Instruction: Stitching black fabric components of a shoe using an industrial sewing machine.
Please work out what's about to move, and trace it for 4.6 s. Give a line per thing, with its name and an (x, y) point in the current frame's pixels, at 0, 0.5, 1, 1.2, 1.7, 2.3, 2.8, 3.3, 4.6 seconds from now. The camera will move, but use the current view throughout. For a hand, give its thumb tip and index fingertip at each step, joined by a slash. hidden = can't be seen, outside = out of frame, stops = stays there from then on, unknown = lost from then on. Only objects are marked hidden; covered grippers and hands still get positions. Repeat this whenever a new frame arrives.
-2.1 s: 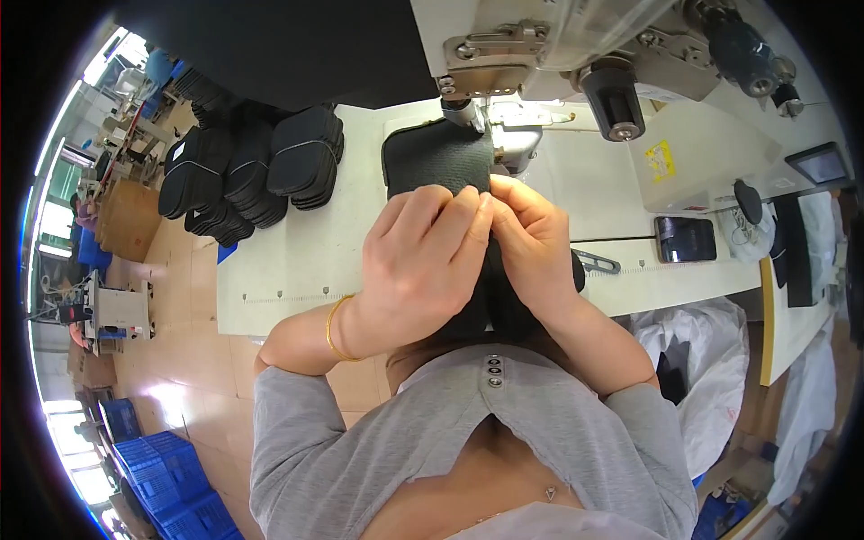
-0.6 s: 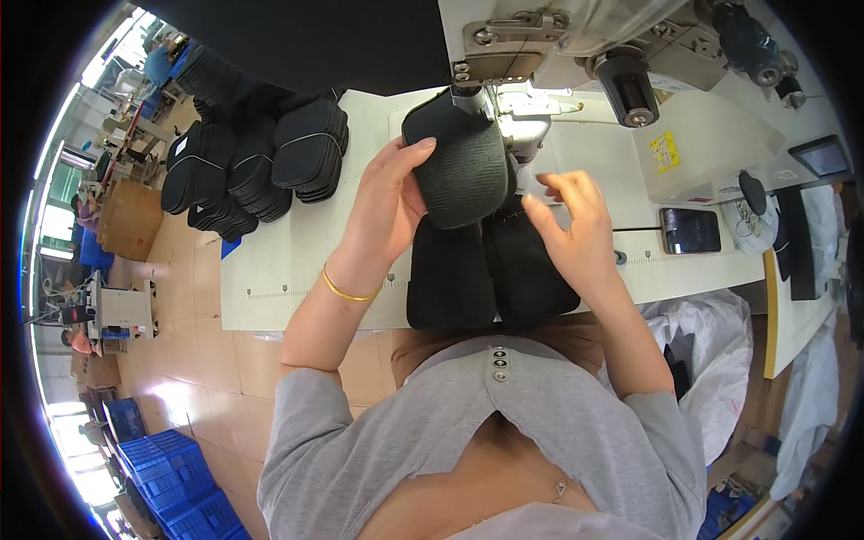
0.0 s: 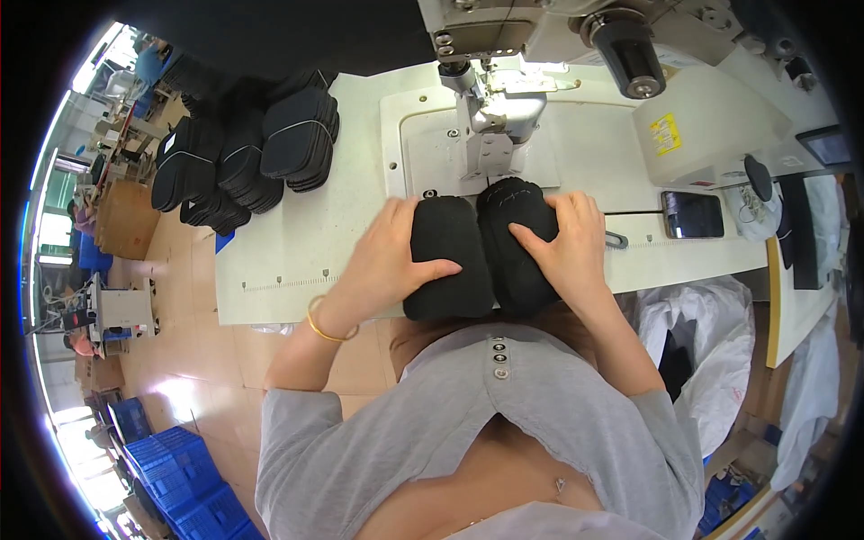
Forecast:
black rounded fabric piece: (450, 254) (414, 226) (437, 187) (440, 183) (431, 174) (439, 118) (455, 110) (466, 93) (453, 88)
black fabric piece with white marks: (520, 246) (549, 193) hidden hidden hidden hidden hidden hidden hidden
left hand: (443, 261)/(419, 193) (422, 199)/(422, 172) (402, 169)/(391, 139) (391, 168)/(389, 139) (399, 159)/(389, 135) (426, 77)/(418, 71) (428, 77)/(416, 66) (442, 158)/(471, 126) (441, 159)/(468, 129)
right hand: (520, 228)/(546, 201) (584, 182)/(589, 159) (513, 223)/(517, 219) (516, 220)/(515, 216) (507, 218)/(517, 221) (504, 143)/(483, 151) (499, 136)/(478, 150) (498, 163)/(478, 153) (459, 170)/(432, 146)

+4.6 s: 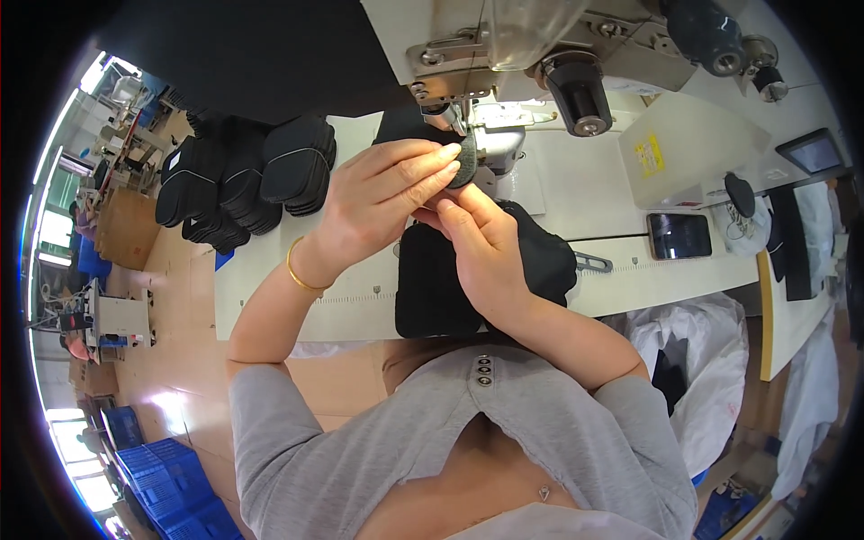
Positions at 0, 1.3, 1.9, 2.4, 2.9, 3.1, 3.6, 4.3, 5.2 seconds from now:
black rounded fabric piece: (421, 135) (398, 125) (458, 159) (452, 148) (428, 160) (424, 159) (419, 148) (416, 141) (399, 121)
left hand: (425, 190)/(449, 162) (443, 177)/(447, 154) (433, 168)/(434, 163) (443, 190)/(451, 167) (440, 210)/(471, 176) (450, 217)/(468, 179) (457, 205)/(471, 164) (448, 195)/(462, 167) (431, 172)/(446, 145)
right hand: (442, 201)/(418, 177) (445, 189)/(430, 151) (435, 205)/(430, 206) (459, 198)/(451, 213) (483, 206)/(456, 195) (484, 207)/(458, 199) (481, 191)/(457, 183) (475, 183)/(448, 187) (453, 189)/(433, 155)

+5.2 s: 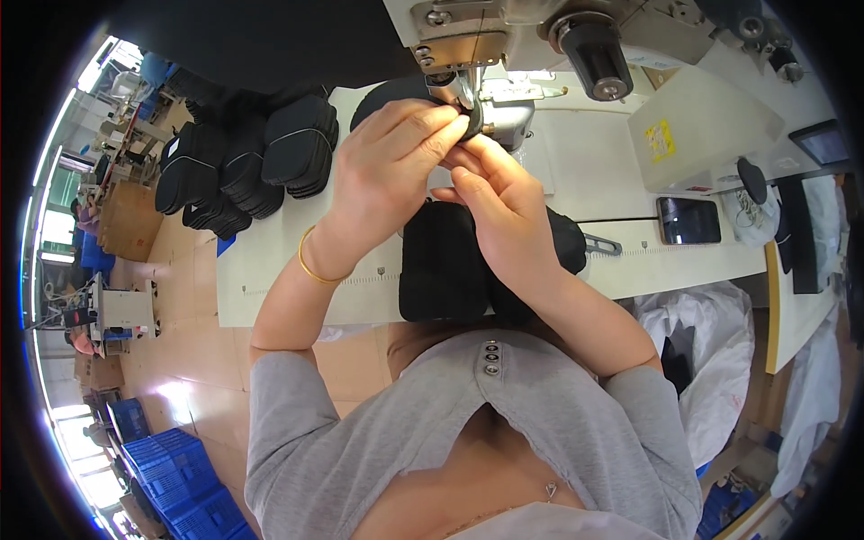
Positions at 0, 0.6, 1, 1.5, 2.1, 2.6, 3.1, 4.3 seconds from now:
black rounded fabric piece: (402, 97) (418, 89) (429, 108) (403, 96) (413, 100) (424, 143) (418, 124) hidden
black fabric piece with white marks: (560, 247) (560, 247) (560, 247) (560, 247) (560, 247) (560, 247) (560, 247) (520, 249)
left hand: (436, 150)/(452, 121) (443, 141)/(450, 109) (429, 139)/(440, 104) (442, 148)/(453, 120) (446, 158)/(456, 123) (431, 212)/(451, 171) (459, 185)/(482, 145) (433, 135)/(400, 95)
right hand: (459, 167)/(438, 132) (452, 172)/(440, 122) (457, 175)/(447, 129) (429, 152)/(420, 163) (439, 157)/(427, 168) (457, 175)/(475, 201) (476, 158)/(456, 157) (524, 236)/(559, 199)

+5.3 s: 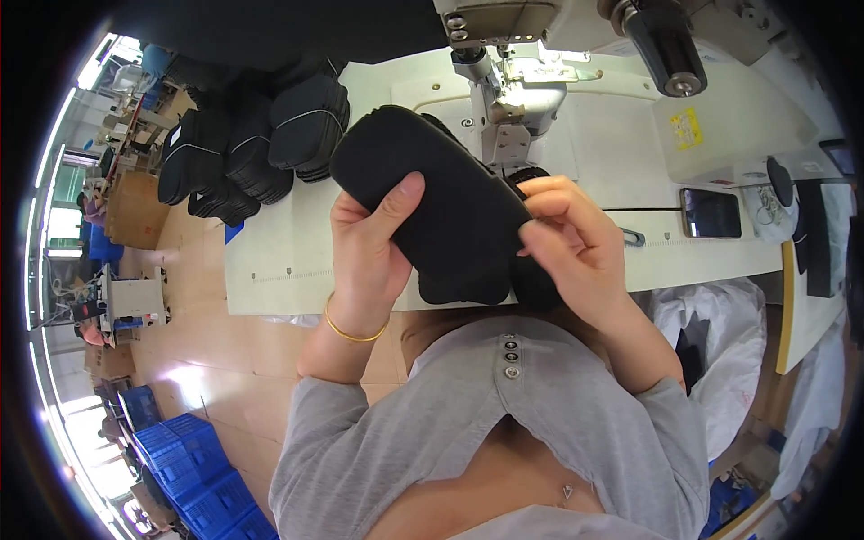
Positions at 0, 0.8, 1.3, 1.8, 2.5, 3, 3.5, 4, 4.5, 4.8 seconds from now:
black rounded fabric piece: (429, 192) (435, 162) (452, 116) (453, 113) (455, 94) (447, 84) (434, 68) (412, 71) (409, 73) (472, 77)
left hand: (411, 184)/(408, 155) (419, 134)/(408, 101) (439, 63)/(430, 47) (432, 52)/(425, 38) (466, 150)/(494, 116) (449, 145)/(478, 116) (451, 125)/(479, 93) (468, 131)/(484, 90) (471, 124)/(480, 96) (468, 125)/(467, 114)
right hand: (524, 231)/(518, 217) (528, 198)/(526, 187) (520, 136)/(501, 143) (516, 132)/(502, 136) (491, 172)/(460, 140) (460, 178)/(444, 121) (453, 156)/(438, 104) (466, 158)/(442, 113) (474, 152)/(447, 110) (473, 154)/(449, 127)

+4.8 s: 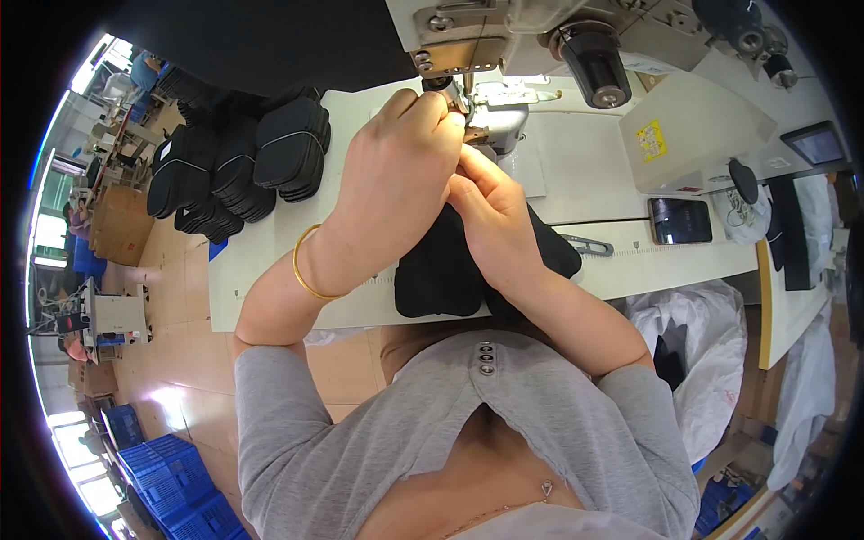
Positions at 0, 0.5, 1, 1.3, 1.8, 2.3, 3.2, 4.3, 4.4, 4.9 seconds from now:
black rounded fabric piece: (443, 103) (466, 147) (429, 137) (422, 140) (415, 131) (409, 120) (417, 134) (389, 101) (386, 101) (411, 100)
left hand: (439, 146)/(438, 137) (442, 146)/(449, 131) (446, 194)/(466, 155) (455, 202)/(474, 157) (461, 190)/(472, 144) (455, 167)/(467, 136) (455, 187)/(470, 155) (434, 153)/(449, 122) (433, 153)/(446, 120) (451, 148)/(456, 125)
right hand: (443, 173)/(423, 149) (456, 184)/(476, 203) (480, 196)/(458, 178) (480, 195)/(459, 186) (484, 180)/(462, 171) (482, 161)/(456, 157) (485, 169)/(463, 178) (447, 177)/(430, 127) (445, 178)/(429, 127) (459, 179)/(441, 134)

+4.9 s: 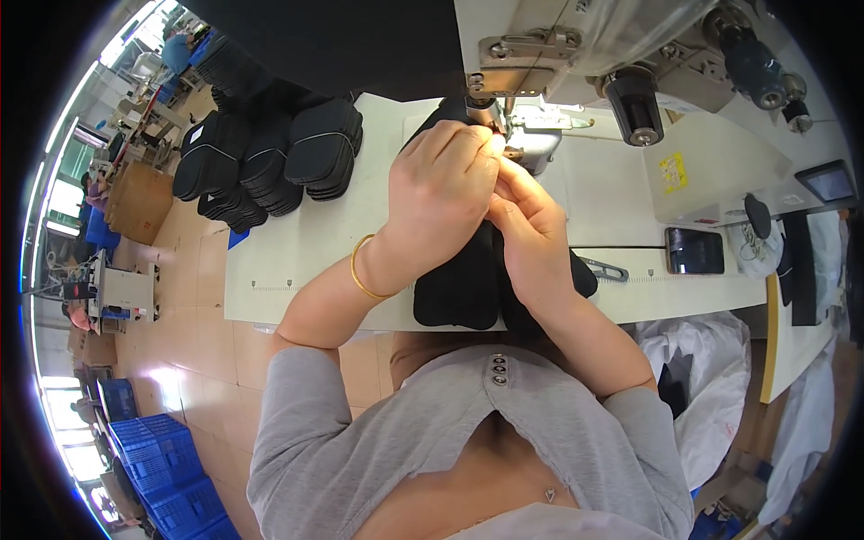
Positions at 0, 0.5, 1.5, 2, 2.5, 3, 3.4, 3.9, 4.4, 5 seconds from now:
black rounded fabric piece: (450, 115) (453, 113) (459, 157) (451, 129) (473, 166) (438, 79) hidden hidden hidden hidden
black rounded fabric piece: (456, 283) (456, 283) (456, 283) (456, 283) (456, 283) (456, 283) (471, 273) (490, 254) (464, 220) (455, 167)
black fabric piece with white marks: (522, 305) (522, 305) (522, 305) (522, 305) (522, 305) (522, 305) (532, 272) hidden hidden hidden
left hand: (485, 165)/(492, 143) (479, 160)/(494, 144) (469, 225)/(493, 187) (495, 201)/(503, 172) (472, 182)/(460, 133) (401, 86)/(390, 81) (470, 266)/(453, 211) (464, 227)/(470, 201) (404, 197)/(405, 171) (437, 126)/(441, 109)
right hand: (489, 196)/(475, 151) (496, 196)/(480, 159) (487, 207)/(472, 205) (502, 185)/(484, 184) (510, 188)/(496, 183) (528, 265)/(555, 231) (542, 258)/(559, 244) (535, 216)/(537, 198) (516, 260)/(527, 252) (508, 202)/(491, 212)

